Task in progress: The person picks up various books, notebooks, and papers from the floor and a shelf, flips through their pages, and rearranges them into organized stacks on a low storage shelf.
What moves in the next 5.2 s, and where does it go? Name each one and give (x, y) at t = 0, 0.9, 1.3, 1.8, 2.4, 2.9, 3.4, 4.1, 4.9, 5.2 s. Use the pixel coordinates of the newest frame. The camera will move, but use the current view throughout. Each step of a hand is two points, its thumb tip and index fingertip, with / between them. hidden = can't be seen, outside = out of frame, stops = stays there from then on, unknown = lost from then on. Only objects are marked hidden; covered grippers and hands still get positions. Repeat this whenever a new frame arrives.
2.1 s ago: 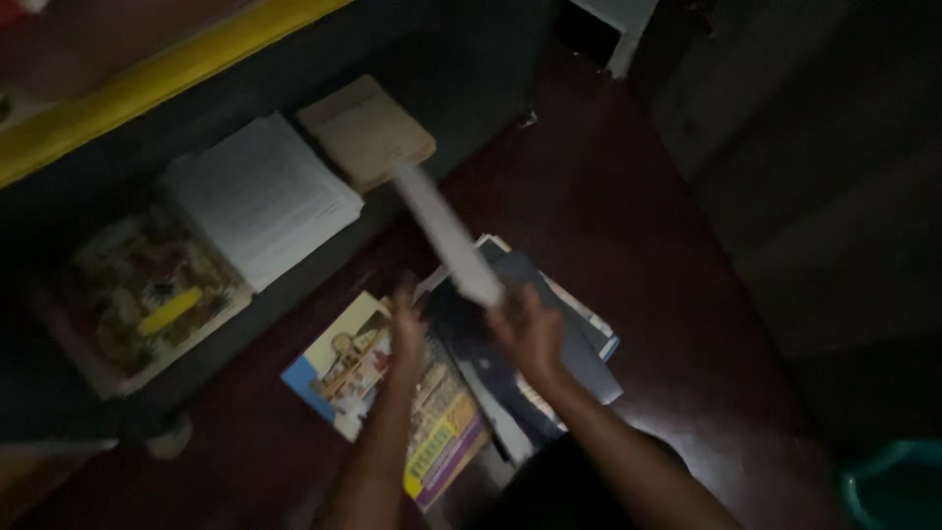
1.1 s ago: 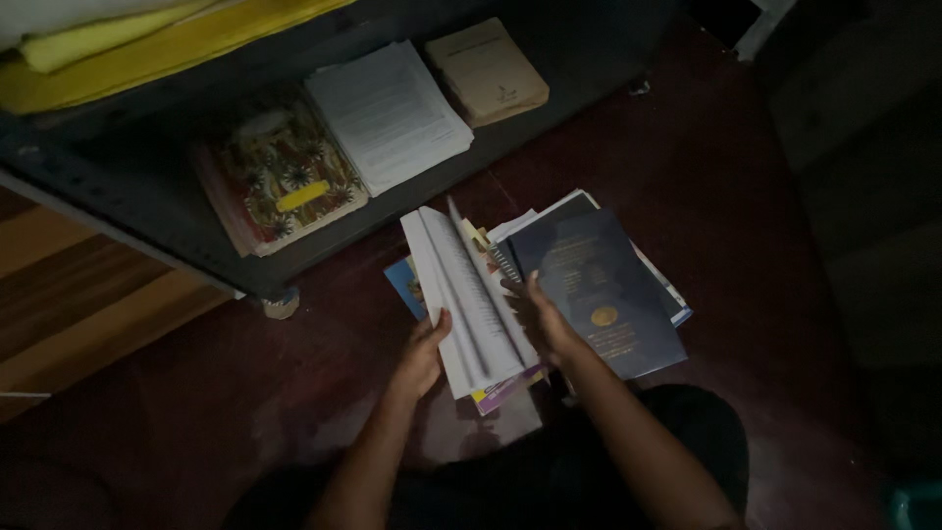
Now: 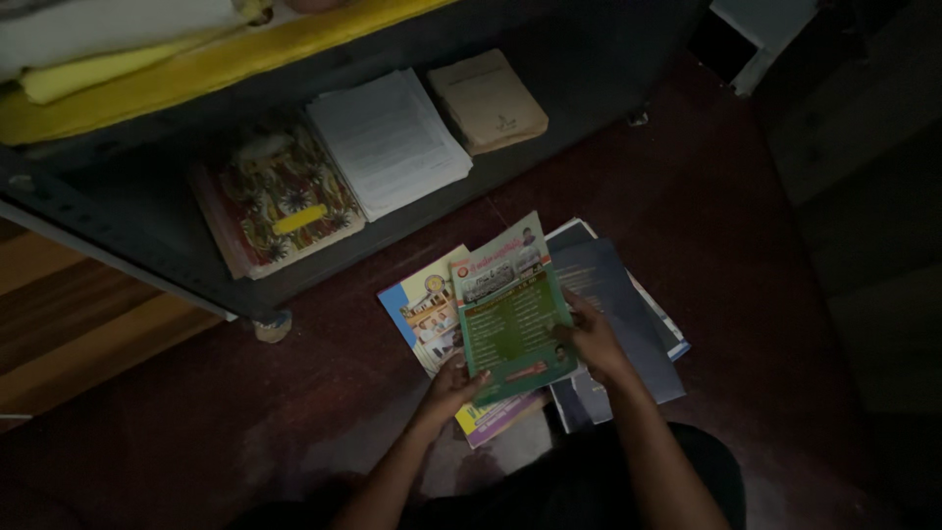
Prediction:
green paperback book: (511, 312) (441, 286) (441, 256) (395, 170) (382, 165) (386, 143) stops
dark blue hardcover book: (611, 317) (611, 317) (611, 317) (611, 317) (611, 317) (611, 317) (560, 316) (548, 323) (454, 339) (447, 334)
black spiral-bound record notebook: hidden hidden hidden hidden hidden hidden hidden (626, 300) (592, 308) (594, 316)
left hand: (483, 373)/(473, 353) (426, 339)/(420, 320) (424, 329)/(408, 303) (407, 301)/(392, 291) (408, 296)/(413, 291) (412, 300)/(414, 291) (457, 345)/(450, 330) (461, 376)/(454, 364) (408, 364)/(402, 357) (399, 368)/(391, 366)
right hand: (553, 329)/(558, 289) (511, 324)/(510, 308) (516, 299)/(508, 290) (461, 190)/(455, 182) (416, 200)/(415, 205) (430, 203)/(433, 194) (596, 295)/(613, 286) (571, 318)/(596, 310) (537, 356)/(557, 296) (543, 356)/(554, 312)

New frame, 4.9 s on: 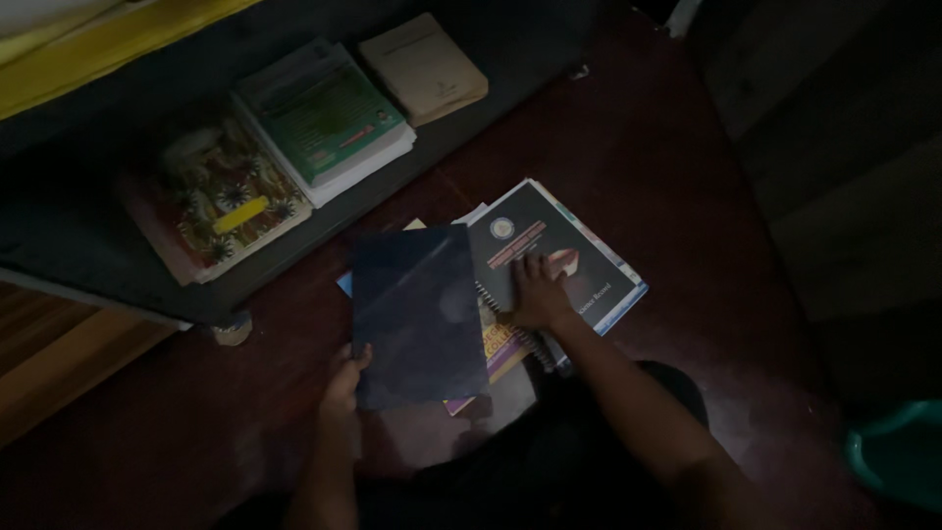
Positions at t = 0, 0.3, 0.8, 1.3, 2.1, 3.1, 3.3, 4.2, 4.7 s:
dark blue hardcover book: (418, 315) (414, 312) (407, 320) (401, 325) hidden (379, 332) stops
black spiral-bound record notebook: (552, 265) (555, 273) (558, 265) (499, 290) (426, 318) (367, 289) (350, 290) (265, 242) (236, 222)
left hand: (374, 345)/(369, 340) (368, 351)/(361, 351) (368, 357)/(351, 359) (381, 346)/(388, 354) (394, 341)/(358, 347) (333, 324)/(324, 312) (307, 323)/(302, 311) (262, 323)/(260, 310) (224, 303)/(235, 286)
right hand: (502, 321)/(517, 258) (509, 321)/(516, 274) (502, 308)/(516, 275) (457, 332)/(470, 333) (474, 326)/(488, 306) (446, 306)/(447, 283) (421, 313)/(427, 285) (323, 273)/(324, 255) (284, 287)/(260, 260)

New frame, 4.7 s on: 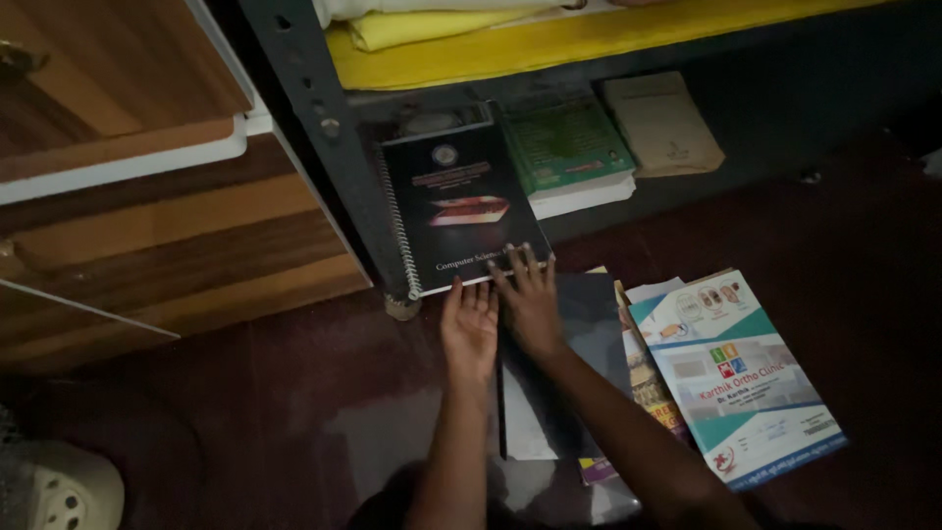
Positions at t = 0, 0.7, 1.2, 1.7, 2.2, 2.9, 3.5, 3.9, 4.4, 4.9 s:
dark blue hardcover book: (567, 365) (567, 365) (568, 378) (575, 377) (627, 341) (645, 373) (591, 281) (463, 232) (470, 216) (449, 198)
black spiral-bound record notebook: (464, 209) (446, 179) (456, 178) (456, 178) (456, 178) (456, 178) (456, 178) hidden hidden hidden
left hand: (454, 288)/(462, 274) (458, 289)/(465, 271) (482, 295)/(490, 277) (533, 369)/(508, 362) (579, 386)/(568, 381) (590, 387)/(577, 384) (573, 380)/(560, 363) (470, 337)/(473, 335) (474, 318)/(456, 310) (489, 312)/(471, 312)
right hand: (500, 293)/(495, 260) (476, 240)/(460, 215) (556, 364)/(562, 330) (636, 435)/(647, 436) (716, 419)/(675, 400) (741, 422)/(730, 404) (658, 353)/(645, 359) (552, 364)/(578, 326) (495, 306)/(478, 266) (453, 271)/(446, 220)

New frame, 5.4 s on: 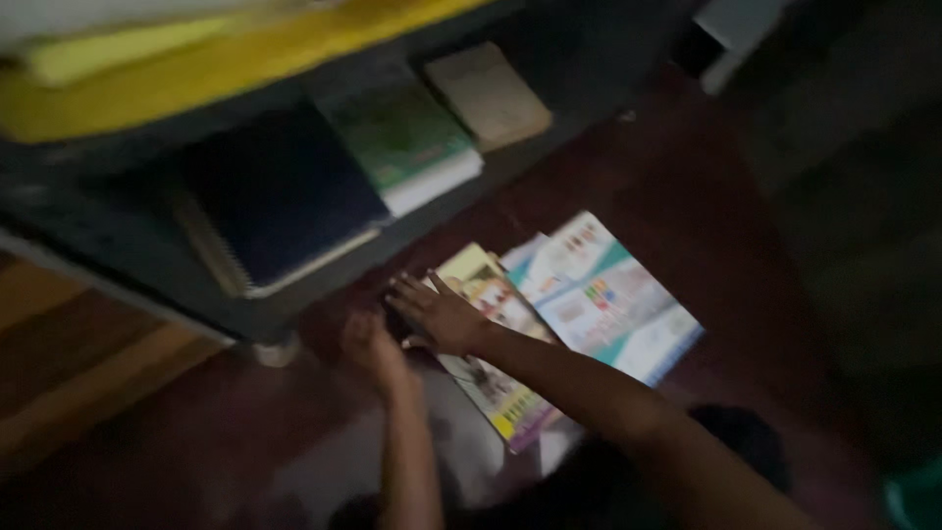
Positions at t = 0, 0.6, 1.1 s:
white and teal clinic folder with papers: (606, 302) (597, 303) (513, 324)
left hand: (377, 314)/(374, 323) (458, 362)/(453, 352) (496, 369)/(457, 348)
right hand: (404, 342)/(391, 290) (551, 357)/(563, 320) (634, 357)/(623, 326)

